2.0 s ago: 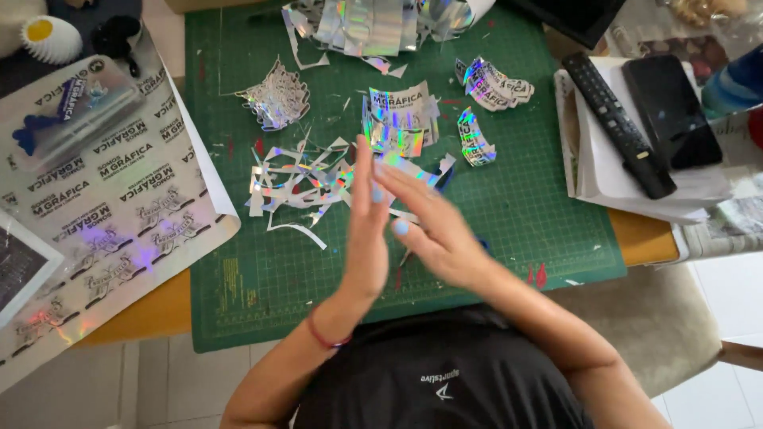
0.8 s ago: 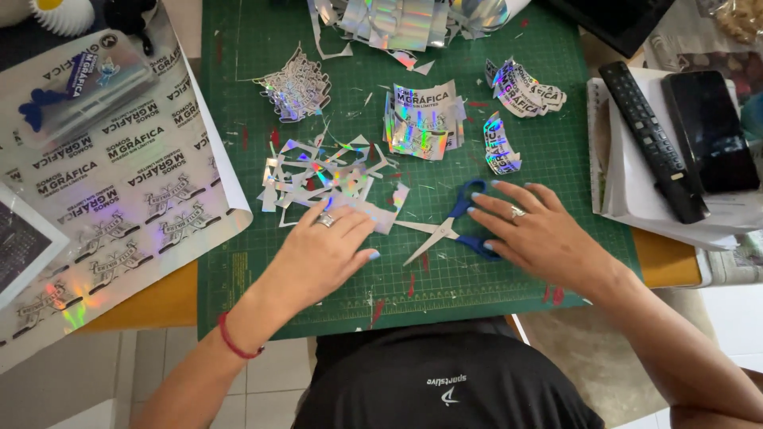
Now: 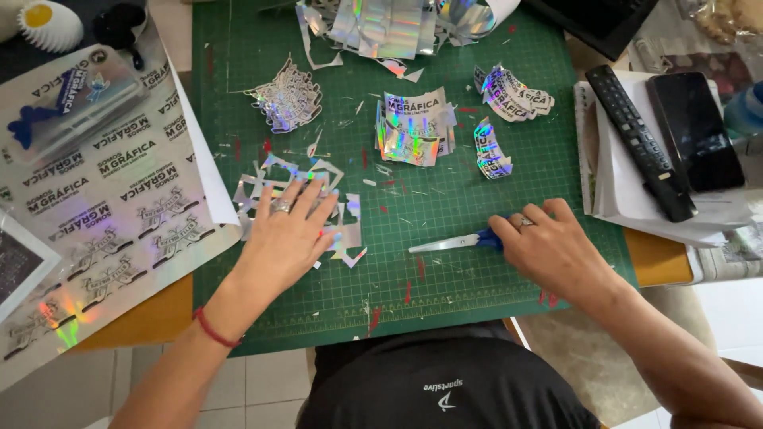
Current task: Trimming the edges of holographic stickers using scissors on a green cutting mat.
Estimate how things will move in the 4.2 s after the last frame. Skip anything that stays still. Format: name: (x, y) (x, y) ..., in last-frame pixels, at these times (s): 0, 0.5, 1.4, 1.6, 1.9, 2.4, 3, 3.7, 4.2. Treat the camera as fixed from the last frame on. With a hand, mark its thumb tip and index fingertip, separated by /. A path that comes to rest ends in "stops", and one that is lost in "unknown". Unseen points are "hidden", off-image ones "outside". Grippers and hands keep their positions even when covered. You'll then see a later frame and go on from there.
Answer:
blue-handled scissors: (475, 240) (551, 178) (548, 159) (540, 157) (559, 91) (491, 76) (393, 171) (404, 165) (407, 157)
holographic bikers sticker: (409, 147) (409, 147) (413, 155) (419, 158) (431, 80) (398, 107) (323, 81) (366, 99) (369, 98)
left hand: (335, 235)/(334, 198) (375, 184)/(369, 162) (391, 161)/(386, 140) (400, 150)/(391, 149) (411, 100)/(411, 101) (395, 124)/(399, 127) (322, 108)/(329, 126) (359, 120)/(364, 138) (361, 121)/(365, 141)
right hand: (507, 238)/(497, 223) (527, 210)/(561, 166) (511, 200)/(542, 160) (506, 201)/(532, 159) (488, 149)/(523, 97) (434, 124)/(454, 94) (404, 216)/(405, 220) (395, 214)/(404, 190) (405, 204)/(405, 191)

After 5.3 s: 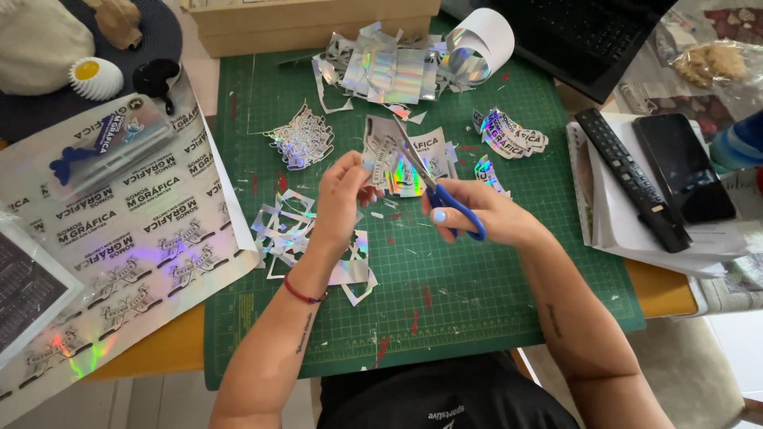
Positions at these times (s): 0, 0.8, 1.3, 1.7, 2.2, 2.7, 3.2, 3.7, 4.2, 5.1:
blue-handled scissors: (429, 182) (422, 184) (418, 182) (423, 182) (421, 181) (419, 181) (413, 186) (412, 187) (408, 193) (404, 198)
holographic bikers sticker: (383, 145) (375, 156) (374, 158) (383, 159) (382, 164) (376, 165) (371, 159) (368, 159) (362, 157) (360, 155)
left hand: (369, 171)/(374, 183) (372, 160)/(378, 165) (382, 165)/(384, 141) (385, 171)/(391, 141) (377, 177)/(388, 142) (383, 177)/(392, 157) (373, 157)/(374, 198) (371, 159)/(370, 199) (366, 155)/(361, 191) (363, 157)/(360, 185)
right hand: (428, 218)/(432, 224) (417, 222)/(419, 222) (418, 226)/(400, 213) (425, 228)/(402, 211) (422, 223)/(403, 212) (416, 221)/(405, 211) (411, 231)/(400, 219) (410, 230)/(400, 222) (410, 240)/(406, 232) (406, 244)/(409, 236)

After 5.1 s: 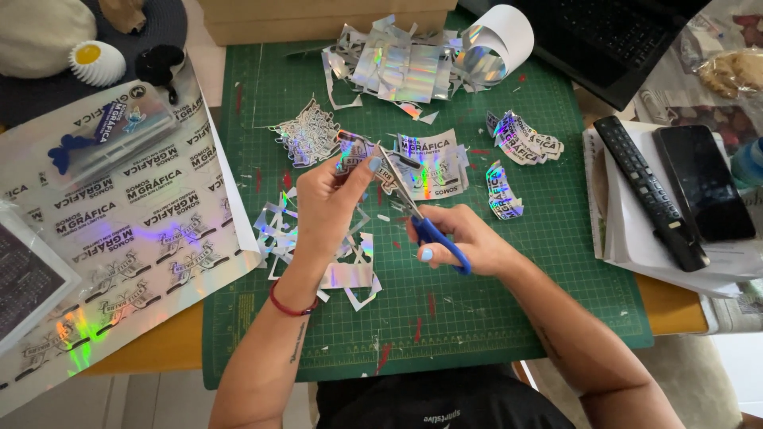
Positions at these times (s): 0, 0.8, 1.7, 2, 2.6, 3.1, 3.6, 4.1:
blue-handled scissors: (412, 209) (431, 202) (434, 203) (433, 196) (431, 196) (429, 198) (434, 197) (434, 194)
holographic bikers sticker: (368, 162) (387, 175) (383, 177) (389, 180) (387, 179) (377, 178) (384, 180) (399, 185)
left hand: (371, 164)/(367, 193) (392, 180)/(376, 224) (391, 178)/(378, 218) (400, 179)/(389, 218) (395, 179)/(387, 213) (387, 181)/(372, 215) (395, 180)/(392, 205) (408, 185)/(406, 219)
right hand: (412, 258)/(416, 248) (449, 252)/(412, 238) (443, 257)/(426, 243) (444, 251)/(416, 235) (436, 253)/(419, 236) (431, 254)/(426, 240) (437, 248)/(430, 237) (436, 241)/(409, 222)

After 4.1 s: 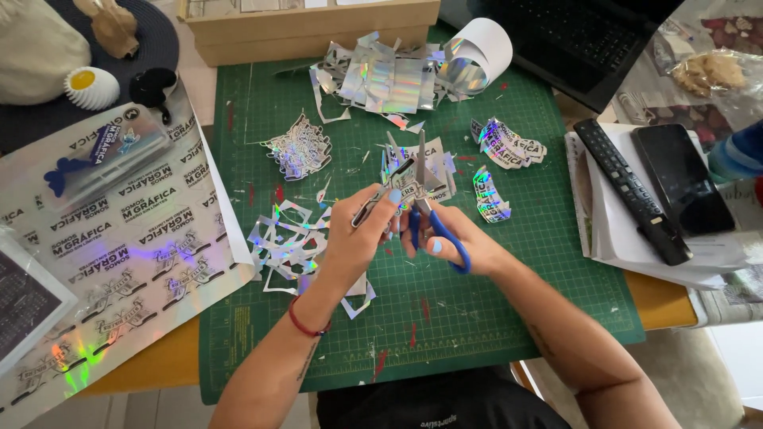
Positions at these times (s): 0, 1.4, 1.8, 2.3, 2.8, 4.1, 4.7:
left hand: (395, 193)/(394, 227) (404, 195)/(406, 225) (399, 193)/(399, 226) (399, 195)/(398, 225) (400, 200)/(402, 224) (378, 193)/(377, 225) (354, 181)/(382, 179)
right hand: (424, 247)/(399, 229) (419, 241)/(400, 229) (420, 242)/(407, 234) (419, 250)/(413, 239) (419, 241)/(403, 235) (425, 248)/(422, 240) (421, 251)/(423, 243)

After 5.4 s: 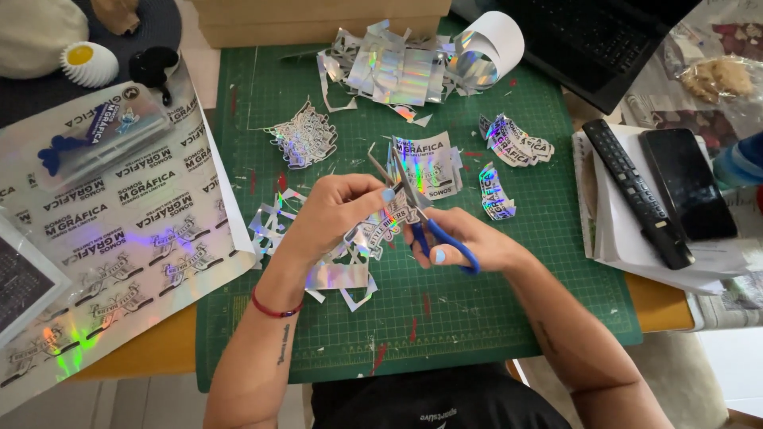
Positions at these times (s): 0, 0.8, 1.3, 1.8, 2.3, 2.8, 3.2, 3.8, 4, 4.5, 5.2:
holographic bikers sticker: (381, 226) (381, 226) (392, 226) (409, 223) (402, 222) (415, 225) (419, 225) (405, 225) (404, 227) (400, 227) (414, 224)
left hand: (386, 199)/(390, 211) (384, 206)/(389, 215) (389, 201)/(394, 214) (396, 197)/(396, 219) (397, 196)/(391, 217) (402, 196)/(398, 222) (403, 196)/(399, 224) (392, 186)/(396, 199) (395, 187)/(397, 201) (395, 187)/(397, 201) (398, 184)/(401, 197)
right hand: (423, 260)/(414, 254) (426, 263)/(418, 255) (430, 255)/(411, 253) (425, 254)/(411, 248) (419, 256)/(412, 254) (417, 250)/(411, 251) (412, 249)/(411, 252) (405, 252)/(414, 250) stops

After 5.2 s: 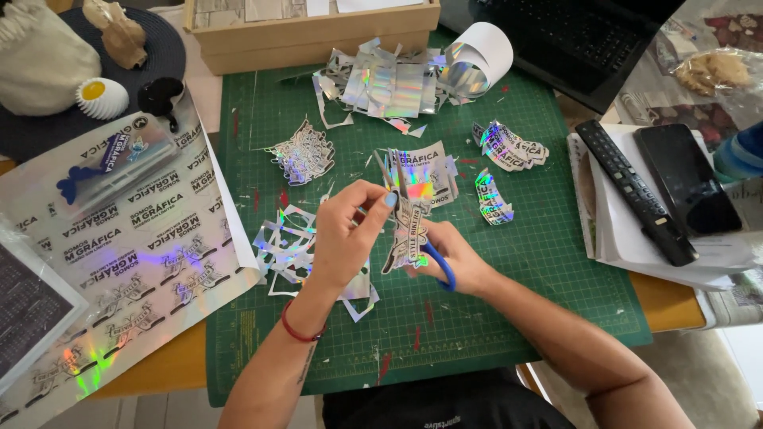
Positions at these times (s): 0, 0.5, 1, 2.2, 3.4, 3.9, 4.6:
blue-handled scissors: (410, 223) (408, 222) (408, 219) (434, 195) (422, 200) (418, 201) (414, 208)
holographic bikers sticker: (407, 235) (405, 234) (393, 236) (407, 196) (382, 197) (371, 193) (359, 190)
left hand: (390, 197)/(393, 209) (387, 197)/(391, 209) (382, 197)/(387, 209) (402, 230)/(405, 186) (379, 197)/(384, 213) (369, 193)/(367, 217) (353, 190)/(345, 216)
right hand: (397, 260)/(405, 260) (398, 260)/(406, 260) (398, 257)/(409, 262) (413, 223)/(421, 233) (405, 237)/(409, 239) (406, 240)/(410, 243) (404, 249)/(411, 250)

